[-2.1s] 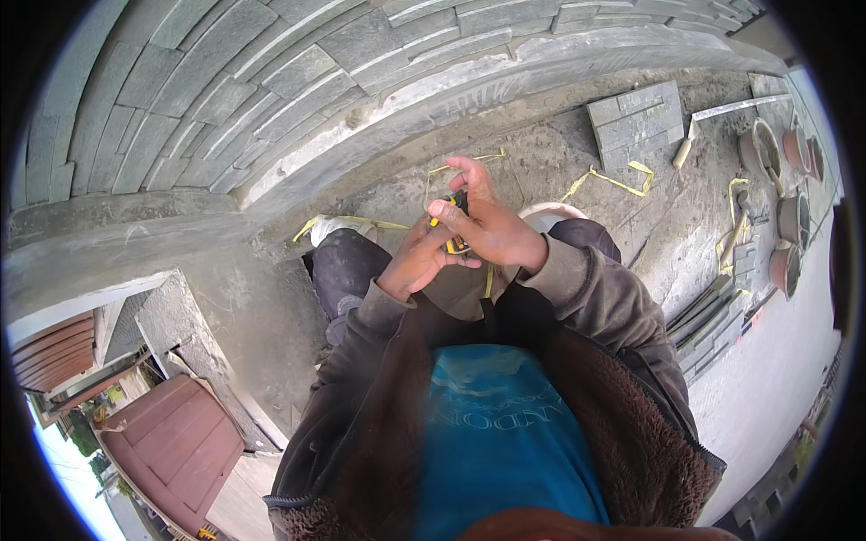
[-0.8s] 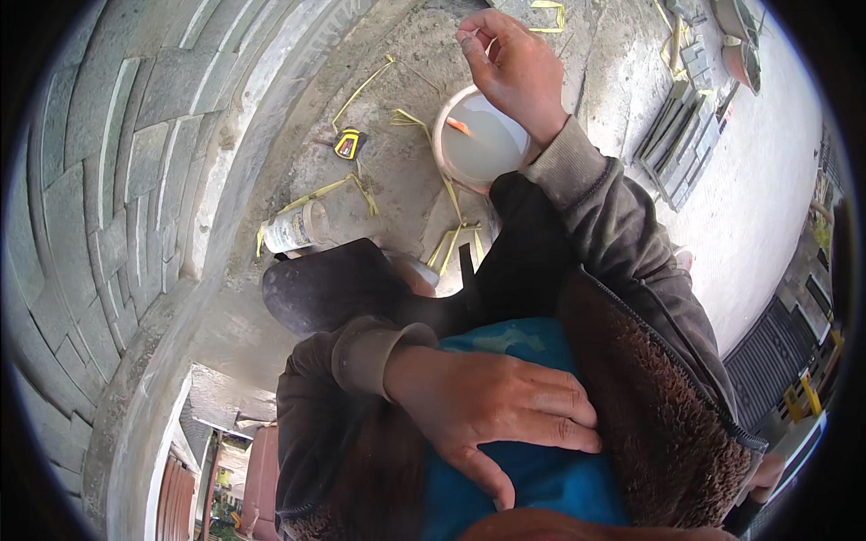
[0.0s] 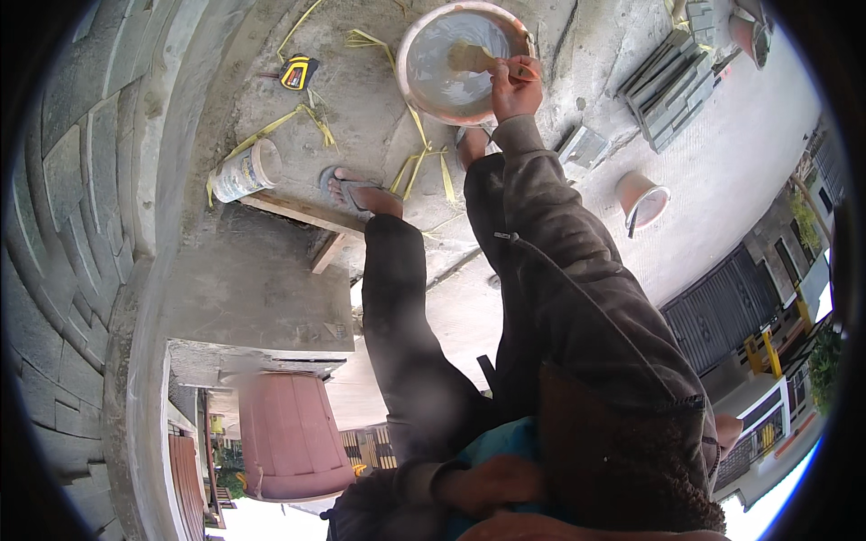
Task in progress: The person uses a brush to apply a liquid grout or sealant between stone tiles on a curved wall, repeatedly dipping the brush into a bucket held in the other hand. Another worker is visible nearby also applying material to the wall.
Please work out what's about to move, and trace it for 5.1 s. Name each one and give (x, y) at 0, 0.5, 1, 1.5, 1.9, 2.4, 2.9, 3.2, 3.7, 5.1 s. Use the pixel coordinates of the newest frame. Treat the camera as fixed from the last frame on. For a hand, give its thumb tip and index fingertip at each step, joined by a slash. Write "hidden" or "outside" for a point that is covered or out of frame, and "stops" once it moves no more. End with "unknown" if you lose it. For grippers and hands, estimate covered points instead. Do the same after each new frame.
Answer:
paintbrush with orange-tipped handle: (490, 64) (488, 60) (508, 76) (492, 45) (583, 57) hidden hidden hidden hidden hidden
left hand: (507, 524)/(538, 499) (521, 538)/(529, 523) (529, 536)/(552, 522) (553, 509)/(575, 495) outside unknown
right hand: (498, 59)/(509, 56) (493, 54)/(497, 53) (505, 78)/(509, 73) (483, 49)/(487, 40) (570, 39)/(570, 20) unknown

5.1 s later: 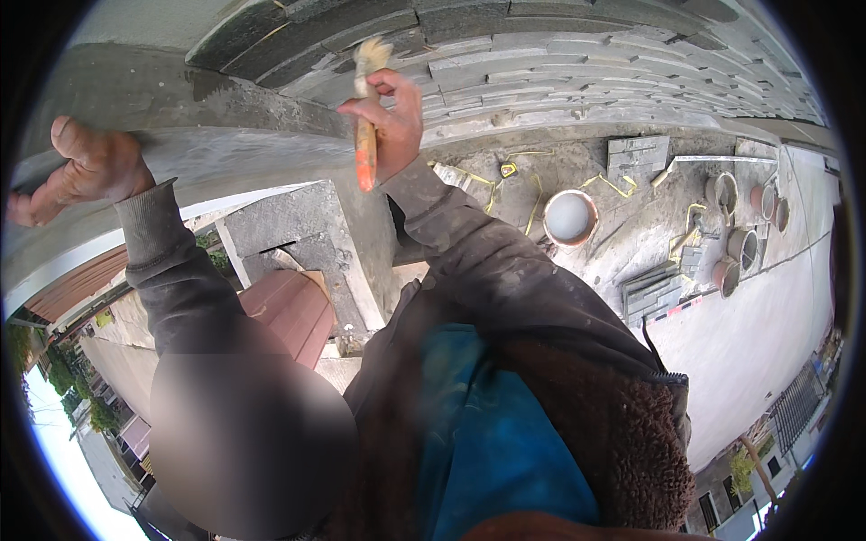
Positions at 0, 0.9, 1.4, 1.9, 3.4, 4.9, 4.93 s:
paintbrush with orange-tipped handle: (367, 114) (342, 126) (303, 126) (301, 121) (376, 107) (313, 130) (309, 134)
right hand: (363, 109)/(347, 101) (326, 131)/(320, 124) (295, 126)/(284, 115) (304, 132)/(294, 122) (352, 96)/(369, 78) (310, 135)/(299, 115) (317, 130)/(308, 112)

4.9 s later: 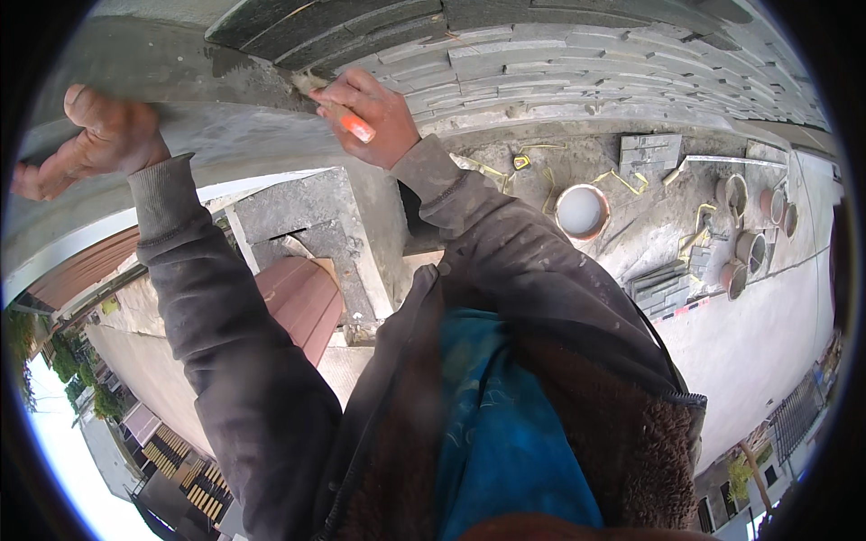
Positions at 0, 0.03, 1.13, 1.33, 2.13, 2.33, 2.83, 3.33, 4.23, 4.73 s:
paintbrush with orange-tipped handle: (334, 110) (330, 114) (361, 77) (672, 68) (655, 55) (652, 52) (615, 231) (583, 208) (624, 218) (747, 81)
pink bucket of grey liquid: (580, 212) (580, 212) (580, 212) (580, 212) (580, 212) (580, 212) (580, 212) (576, 211) (617, 216) (641, 212)
right hand: (331, 115)/(321, 94) (338, 111)/(329, 91) (373, 64)/(373, 52) (596, 25)/(598, 18) (631, 34)/(642, 23) (629, 40)/(640, 26) (608, 230)/(611, 224) (580, 212)/(582, 204) (624, 220)/(622, 213) (749, 83)/(746, 60)

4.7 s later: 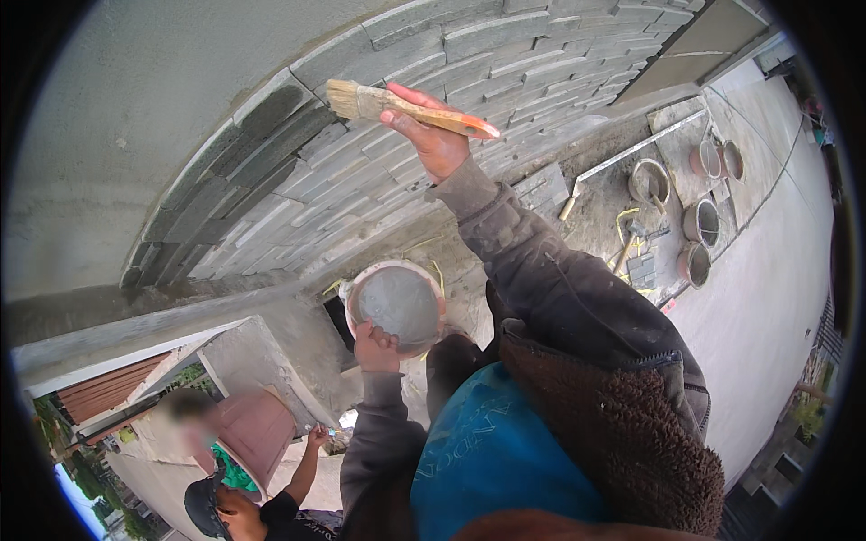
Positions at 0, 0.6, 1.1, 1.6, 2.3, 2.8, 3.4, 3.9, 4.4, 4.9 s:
paintbrush with orange-tipped handle: (410, 111) (326, 155) (444, 98) (364, 156) (558, 47) (502, 60) (403, 97) (429, 241) (456, 240) (621, 59)
pink bucket of grey liquid: (395, 308) (394, 329) (380, 333) (385, 324) (407, 307) (437, 285) (435, 301) (424, 311) (435, 266) (519, 250)
left hand: (367, 319)/(369, 326) (345, 359)/(355, 371) (347, 354)/(353, 362) (344, 347)/(349, 358) (350, 330)/(357, 341) (372, 311)/(380, 326) (394, 313)/(397, 321) (398, 286)/(403, 296) (415, 252)/(412, 259) (433, 271)/(440, 292)
right hand: (401, 115)/(407, 84) (305, 157)/(285, 142) (397, 97)/(389, 82) (365, 140)/(353, 138) (517, 34)/(517, 28) (496, 46)/(494, 35) (411, 92)/(401, 78) (428, 251)/(414, 238) (447, 255)/(441, 245) (612, 57)/(598, 39)

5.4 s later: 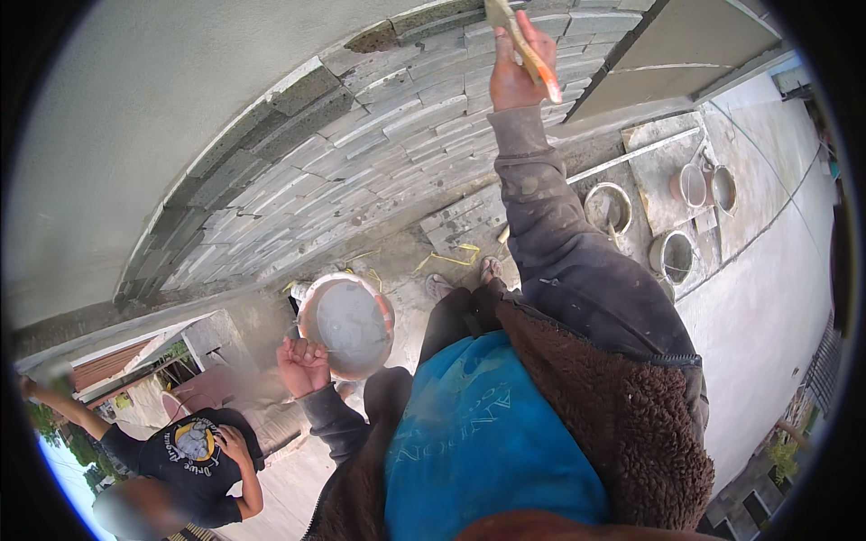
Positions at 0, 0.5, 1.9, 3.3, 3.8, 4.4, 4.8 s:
paintbrush with orange-tipped handle: (522, 45) (361, 75) (414, 103) (442, 230) (527, 58) (540, 57) (606, 48)
pink bucket of grey liquid: (346, 325) (329, 310) (361, 295) (428, 222) (449, 216) (424, 243) (420, 239)
left hand: (283, 340)/(289, 356) (282, 325)/(287, 338) (309, 311)/(313, 324) (384, 217)/(384, 231) (382, 219)/(382, 235) (352, 251)/(356, 270) (352, 247)/(355, 266)
right hand: (487, 38)/(508, 19) (347, 78)/(341, 59) (397, 97)/(399, 81) (441, 228)/(430, 215) (525, 51)/(532, 38) (491, 44)/(508, 35) (564, 29)/(575, 21)

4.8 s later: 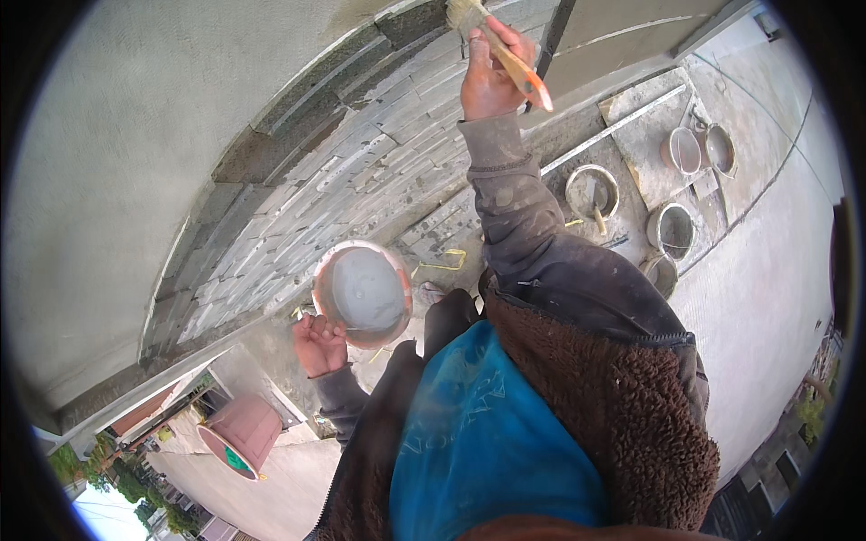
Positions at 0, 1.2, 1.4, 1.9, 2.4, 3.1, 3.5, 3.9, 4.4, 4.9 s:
paintbrush with orange-tipped handle: (501, 53) (569, 1) (582, 9) outside (562, 29) (602, 48) (594, 61) (528, 64) (453, 147) (391, 223)
pink bucket of grey liquid: (361, 293) (384, 287) (389, 281) (394, 280) (402, 269) (406, 270) (405, 281) (386, 295) (365, 317) (353, 311)
left hand: (302, 314)/(307, 330) (310, 308)/(315, 321) (315, 299)/(320, 317) (317, 296)/(321, 316) (325, 285)/(328, 302) (337, 289)/(340, 304) (342, 301)/(345, 315) (349, 311)/(351, 323) (350, 282)/(358, 287) (331, 315)/(332, 322)
right hand: (441, 48)/(452, 33) outside outside outside (551, 14)/(557, 12) (528, 22)/(539, 18) (532, 36)/(541, 31) (493, 62)/(506, 51) (387, 265)/(374, 260) (393, 223)/(391, 206)

